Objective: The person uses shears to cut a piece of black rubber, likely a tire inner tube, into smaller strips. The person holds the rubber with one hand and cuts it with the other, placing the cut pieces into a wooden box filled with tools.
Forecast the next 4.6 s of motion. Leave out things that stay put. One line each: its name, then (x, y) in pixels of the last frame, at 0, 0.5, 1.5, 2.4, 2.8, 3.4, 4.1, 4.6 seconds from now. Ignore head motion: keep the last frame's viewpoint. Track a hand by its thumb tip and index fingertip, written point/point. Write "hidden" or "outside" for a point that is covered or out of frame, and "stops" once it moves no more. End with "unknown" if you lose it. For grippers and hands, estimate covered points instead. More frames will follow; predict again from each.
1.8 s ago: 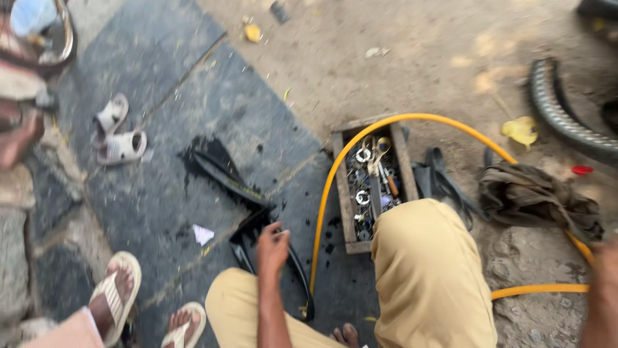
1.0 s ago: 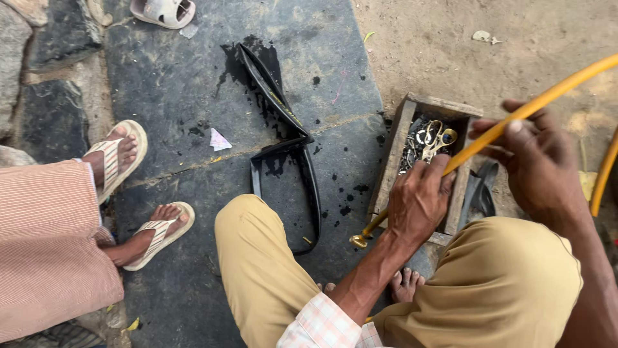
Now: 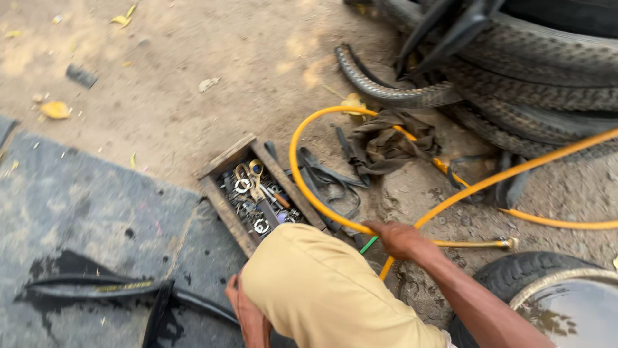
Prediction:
brass-handled shears: (259, 193) (259, 193) (259, 193) (259, 193) (286, 207) (326, 213) (323, 230) (334, 255)
dark grey inner tube scrap: hidden (347, 212) (394, 146) (176, 283) (189, 279) (171, 272) (169, 285) (164, 276)
left hand: (268, 281)/(251, 266) (274, 289)/(261, 279) (261, 294)/(243, 276) (165, 272)/(175, 265) (186, 269)/(193, 265) (158, 274)/(185, 248) (164, 286)/(173, 274) (172, 282)/(176, 272)
right hand: (388, 238)/(367, 222) (377, 213)/(369, 200) (412, 153)/(409, 143) (264, 204)/(265, 199) (264, 201)/(270, 174) (329, 225)/(326, 215) (338, 255)/(343, 243) (346, 296)/(340, 287)

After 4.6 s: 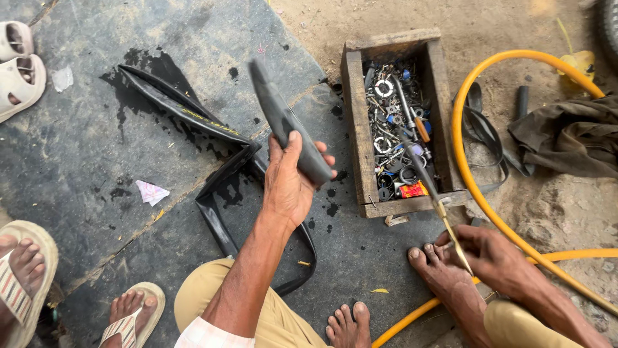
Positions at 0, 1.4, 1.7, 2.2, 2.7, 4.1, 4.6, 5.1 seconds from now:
brass-handled shears: (439, 208) (385, 223) (393, 216) (408, 203) (438, 180) (447, 174) (438, 178) (436, 187)
dark grey inner tube scrap: (288, 124) (322, 128) (350, 141) (378, 153) (411, 150) (375, 158) (398, 175) (388, 172)
left hand: (294, 136)/(295, 128) (334, 146)/(330, 135) (360, 163)/(351, 147) (382, 180)/(372, 158) (402, 196)/(389, 176) (367, 174)/(371, 164) (387, 189)/(374, 169) (385, 170)/(382, 176)
right hand: (445, 256)/(438, 242) (404, 252)/(413, 272) (403, 239)/(412, 264) (424, 226)/(415, 250) (446, 198)/(438, 229) (429, 209)/(426, 220) (410, 219)/(422, 209) (414, 231)/(424, 214)

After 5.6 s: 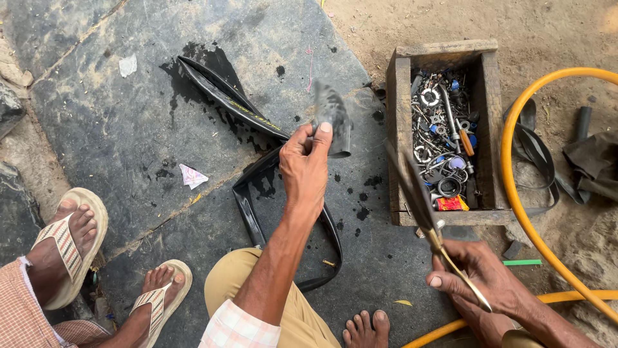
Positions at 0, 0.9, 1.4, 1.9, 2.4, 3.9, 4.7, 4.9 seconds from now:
brass-handled shears: (433, 235) (417, 243) (423, 228) (429, 220) (431, 218) (429, 218) (422, 225) (423, 223)
dark grey inner tube scrap: (332, 118) (332, 119) (378, 138) (395, 130) (397, 133) (395, 130) (409, 139) (415, 139)
left hand: (329, 124)/(332, 130) (341, 135)/(331, 127) (378, 155)/(361, 143) (403, 170)/(389, 161) (400, 171)/(390, 161) (398, 169)/(386, 162) (383, 151)/(383, 148) (386, 154)/(383, 149)
right hand: (430, 280)/(447, 281) (427, 282)/(432, 287) (429, 262)/(435, 277) (429, 248)/(428, 263) (442, 246)/(431, 268) (435, 249)/(440, 271) (433, 259)/(437, 274) (432, 255)/(436, 274)

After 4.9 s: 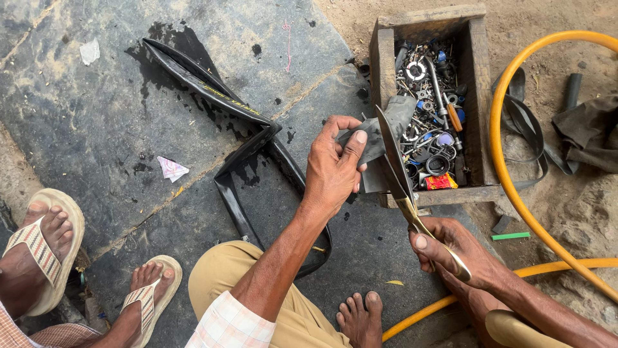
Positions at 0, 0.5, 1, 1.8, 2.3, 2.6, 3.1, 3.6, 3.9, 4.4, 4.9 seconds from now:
dark grey inner tube scrap: (386, 128) (389, 129) (390, 122) (410, 140) stops
small dark rubber patch: hidden hidden hidden (366, 142) (359, 137) (371, 146) (379, 153) (367, 142) stops
left hand: (364, 136)/(362, 130) (369, 141)/(372, 136) (370, 138)/(375, 139) (369, 138)/(372, 147) (359, 133)/(364, 136) (374, 141)/(375, 149) (381, 150)/(381, 154) (372, 141)/(374, 144) (367, 138)/(370, 140) (367, 140)/(366, 139) (364, 135)/(367, 139)

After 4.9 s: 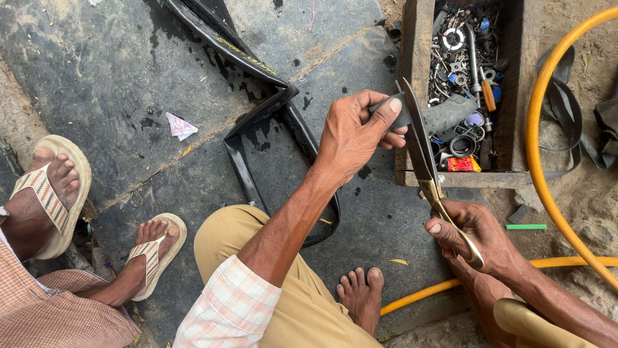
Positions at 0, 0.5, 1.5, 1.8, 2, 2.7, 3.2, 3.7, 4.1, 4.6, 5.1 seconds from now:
small dark rubber patch: (393, 110) (398, 125) (386, 108) (396, 118) (394, 114) (402, 129) (386, 107) (398, 118) (396, 116) (391, 112) (389, 106)
left hand: (394, 104)/(396, 110) (401, 120)/(400, 123) (390, 103)/(388, 112) (400, 113)/(396, 122) (398, 109)/(396, 119) (405, 121)/(406, 130) (390, 105)/(389, 110) (401, 114)/(399, 123) (399, 115)/(399, 121) (395, 110)/(399, 114) (391, 104)/(392, 108)

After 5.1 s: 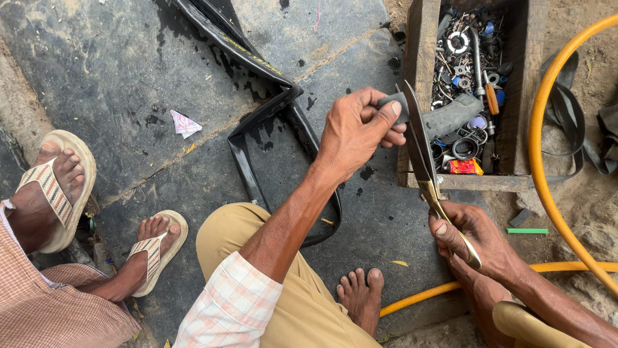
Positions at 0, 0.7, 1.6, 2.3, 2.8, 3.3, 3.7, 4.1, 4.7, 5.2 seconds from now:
small dark rubber patch: (394, 107) (401, 116) (392, 110) (402, 123) (395, 118) (390, 110) (398, 120) (398, 119) (402, 121) (408, 136)
left hand: (396, 106)/(397, 110) (400, 111)/(402, 119) (393, 105)/(395, 111) (405, 118)/(404, 123) (396, 113)/(399, 119) (393, 106)/(392, 112) (400, 117)/(396, 123) (401, 116)/(398, 122) (404, 119)/(406, 124) (410, 132)/(411, 139)

